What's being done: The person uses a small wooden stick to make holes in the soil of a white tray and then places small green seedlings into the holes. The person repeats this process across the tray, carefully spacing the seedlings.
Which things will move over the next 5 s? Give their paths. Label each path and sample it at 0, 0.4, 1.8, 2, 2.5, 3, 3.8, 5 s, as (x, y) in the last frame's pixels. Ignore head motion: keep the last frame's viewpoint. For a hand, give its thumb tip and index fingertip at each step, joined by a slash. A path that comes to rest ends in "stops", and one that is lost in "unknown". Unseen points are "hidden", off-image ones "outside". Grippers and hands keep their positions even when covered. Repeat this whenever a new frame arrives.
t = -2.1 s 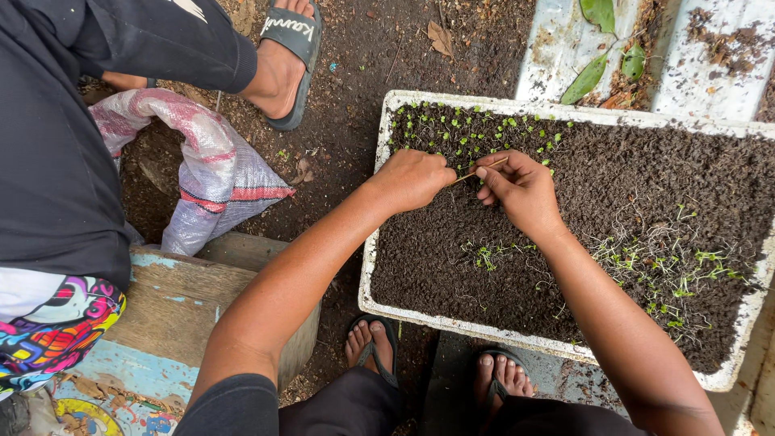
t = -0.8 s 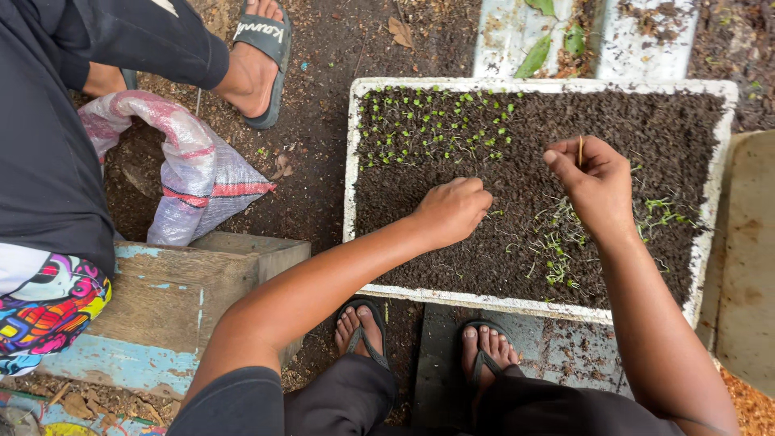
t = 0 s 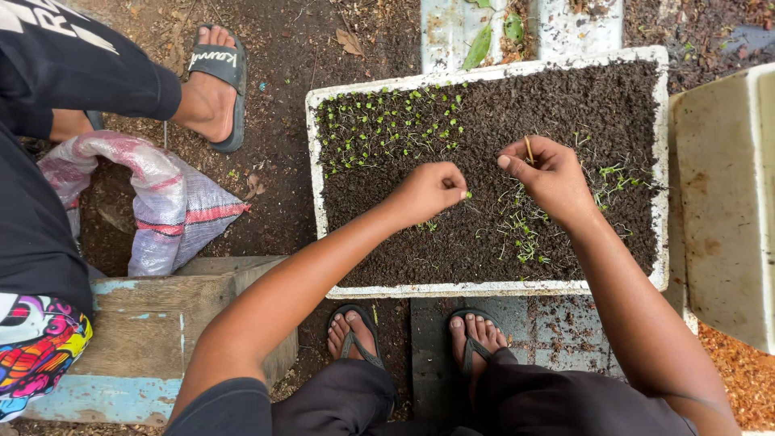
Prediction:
thin wooden stick: (529, 150) (508, 183) (513, 197) (511, 183) (443, 150) (419, 148) (418, 149) (494, 162)
small green seedling: (469, 196) (471, 188) (474, 192) (464, 178) (373, 156) hidden hidden hidden
left hand: (461, 189)/(464, 191) (467, 178)/(465, 176) (462, 183)/(475, 184) (448, 175)/(457, 174) (367, 151)/(371, 145) (386, 163)/(390, 161) (387, 159)/(393, 158) (440, 215)/(437, 211)
right hand: (498, 159)/(504, 152) (478, 199)/(476, 185) (477, 197)/(479, 191) (481, 177)/(479, 175) (452, 145)/(445, 139) (423, 143)/(421, 137) (422, 146)/(419, 144) (501, 153)/(498, 154)

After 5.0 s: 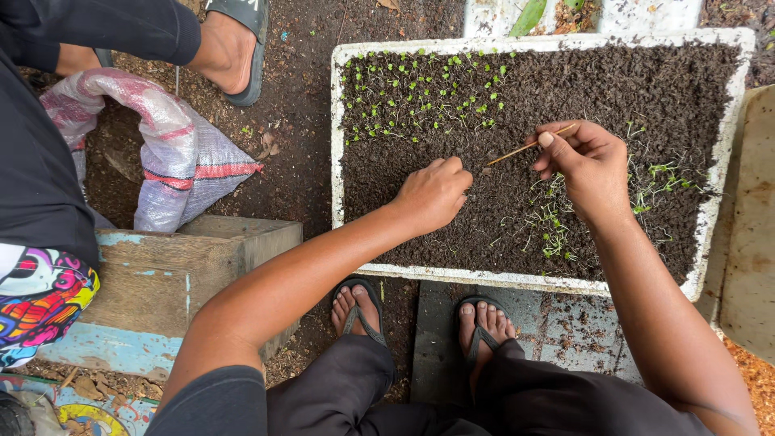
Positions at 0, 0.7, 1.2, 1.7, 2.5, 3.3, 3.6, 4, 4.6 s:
thin wooden stick: (532, 144) (526, 156) (499, 122) (465, 119) (460, 121) (488, 139) (492, 169) (487, 172) (488, 162)
small green seedling: hidden (481, 179) (410, 118) hidden hidden hidden hidden hidden hidden
left hand: (461, 196)/(459, 192) (470, 181)/(475, 182) (402, 119)/(408, 117) (423, 127)/(429, 137) (426, 123)/(427, 132) (410, 175)/(415, 175) (425, 192)/(432, 191) (422, 200)/(422, 197) (405, 176)/(408, 179)
right hand: (542, 135)/(538, 135) (532, 135)/(523, 134) (506, 118)/(502, 114) (468, 118)/(467, 111) (460, 123)/(457, 119) (495, 136)/(495, 131) (500, 160)/(501, 152) (493, 165)/(493, 158) (495, 156)/(496, 150)

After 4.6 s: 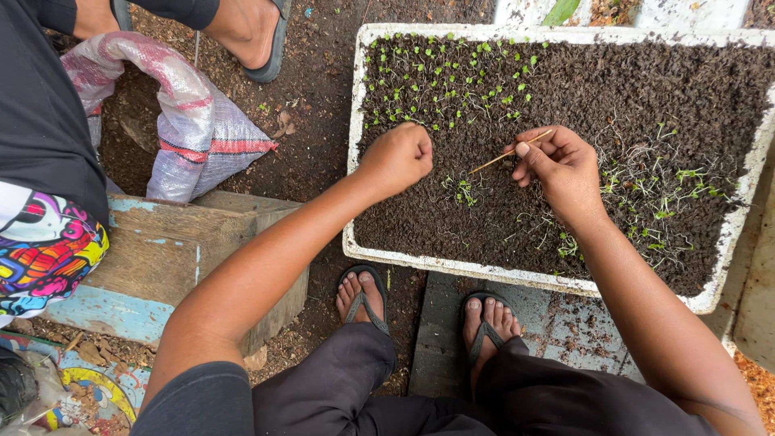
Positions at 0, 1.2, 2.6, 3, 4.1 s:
thin wooden stick: (511, 151) (512, 142) (498, 114) (494, 114) (487, 164)
small green seedling: hidden (428, 130) (472, 122) stops
left hand: (423, 160)/(426, 163) (419, 131)/(422, 134) (464, 107)/(464, 120) (438, 119)/(428, 131) (440, 183)/(449, 175)
right hand: (519, 145)/(520, 139) (520, 136)/(522, 130) (505, 112)/(505, 109) (496, 116)/(500, 112) (492, 162)/(491, 156)

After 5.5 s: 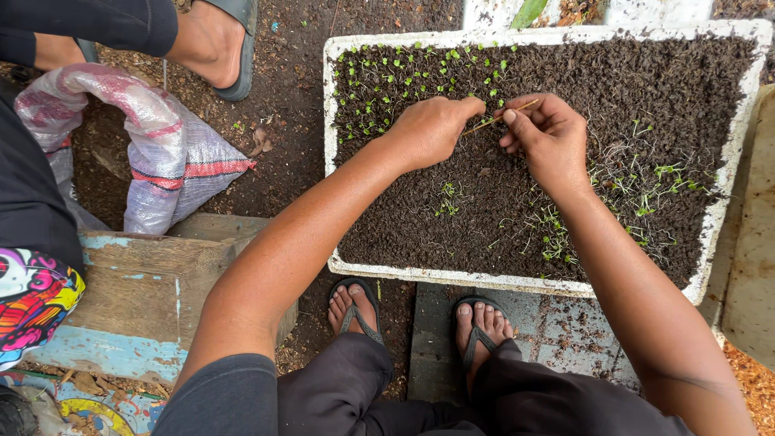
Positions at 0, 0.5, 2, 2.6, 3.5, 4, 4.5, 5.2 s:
thin wooden stick: (499, 117) (503, 114) (508, 167) (487, 174) (519, 188) (513, 187) (524, 189) (567, 121)
small green seedling: hidden hidden hidden hidden (459, 199) (468, 195) (473, 184) (476, 146)
left hand: (453, 121)/(479, 113) (455, 116)/(487, 93) (446, 191)/(450, 190) (448, 190)/(447, 182) (450, 196)/(456, 178) (464, 198)/(467, 184) (460, 180)/(465, 175) (467, 135)/(474, 132)
right hand: (506, 111)/(507, 104) (510, 106)/(512, 100) (518, 162)/(520, 154) (497, 166)/(499, 158) (479, 193)/(481, 185) (477, 196)/(478, 186) (488, 201)/(490, 191) (582, 107)/(558, 105)

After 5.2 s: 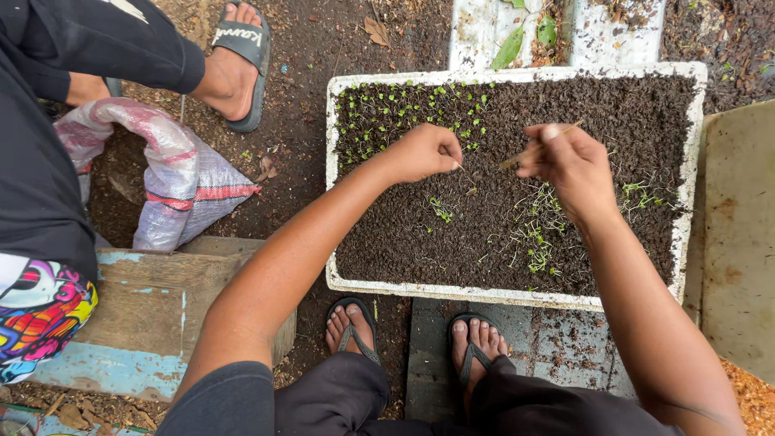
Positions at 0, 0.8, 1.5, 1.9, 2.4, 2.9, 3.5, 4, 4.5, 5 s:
thin wooden stick: (540, 145) (503, 145) (493, 150) (494, 151) (492, 193) (519, 177) (533, 170) (516, 146) (517, 146) (507, 148)
small green seedling: hidden hidden hidden hidden hidden (470, 194) (476, 186) (476, 179) (476, 171) (476, 163)
left hand: (455, 160)/(461, 158) (458, 148)/(458, 156) (458, 148)/(460, 155) (428, 154)/(426, 162) (428, 211)/(434, 212) (454, 188)/(463, 189) (470, 175)/(471, 183) (471, 156)/(473, 161) (475, 146)/(472, 152) (475, 151)/(473, 156)
right hand: (551, 133)/(532, 132) (505, 143)/(506, 137) (495, 150)/(493, 144) (495, 152)/(496, 147) (500, 190)/(500, 182) (535, 168)/(536, 164) (545, 163)/(546, 159) (525, 141)/(526, 136) (524, 139)/(526, 133) (513, 145)/(513, 140)

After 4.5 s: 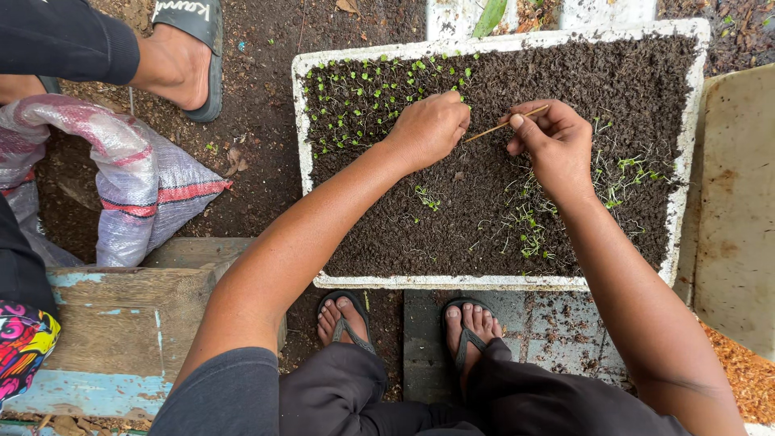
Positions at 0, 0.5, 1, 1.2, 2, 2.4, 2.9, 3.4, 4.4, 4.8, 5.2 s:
thin wooden stick: (506, 124) (495, 126) (508, 127) (525, 154) (466, 175) (466, 180) (471, 178) (456, 265) (487, 234) (488, 235) (489, 245)
small green seedling: hidden hidden hidden hidden hidden hidden hidden (371, 192) (450, 218) (454, 217) (437, 207)
left hand: (460, 125)/(457, 131) (460, 131)/(458, 136) (434, 160)/(439, 164) (432, 178)/(438, 181) (387, 201)/(396, 203) (415, 229)/(421, 223) (406, 206)/(410, 213) (360, 193)/(362, 184) (443, 214)/(452, 198) (447, 210)/(451, 207) (423, 195)/(428, 192)
right hand: (513, 116)/(515, 108) (502, 122)/(502, 117) (513, 124)/(515, 119) (527, 139)/(522, 134) (464, 184)/(469, 176) (469, 189)/(469, 178) (470, 195)/(475, 187) (447, 289)/(442, 278) (456, 221)/(463, 212) (456, 221)/(464, 212) (459, 233)/(465, 223)

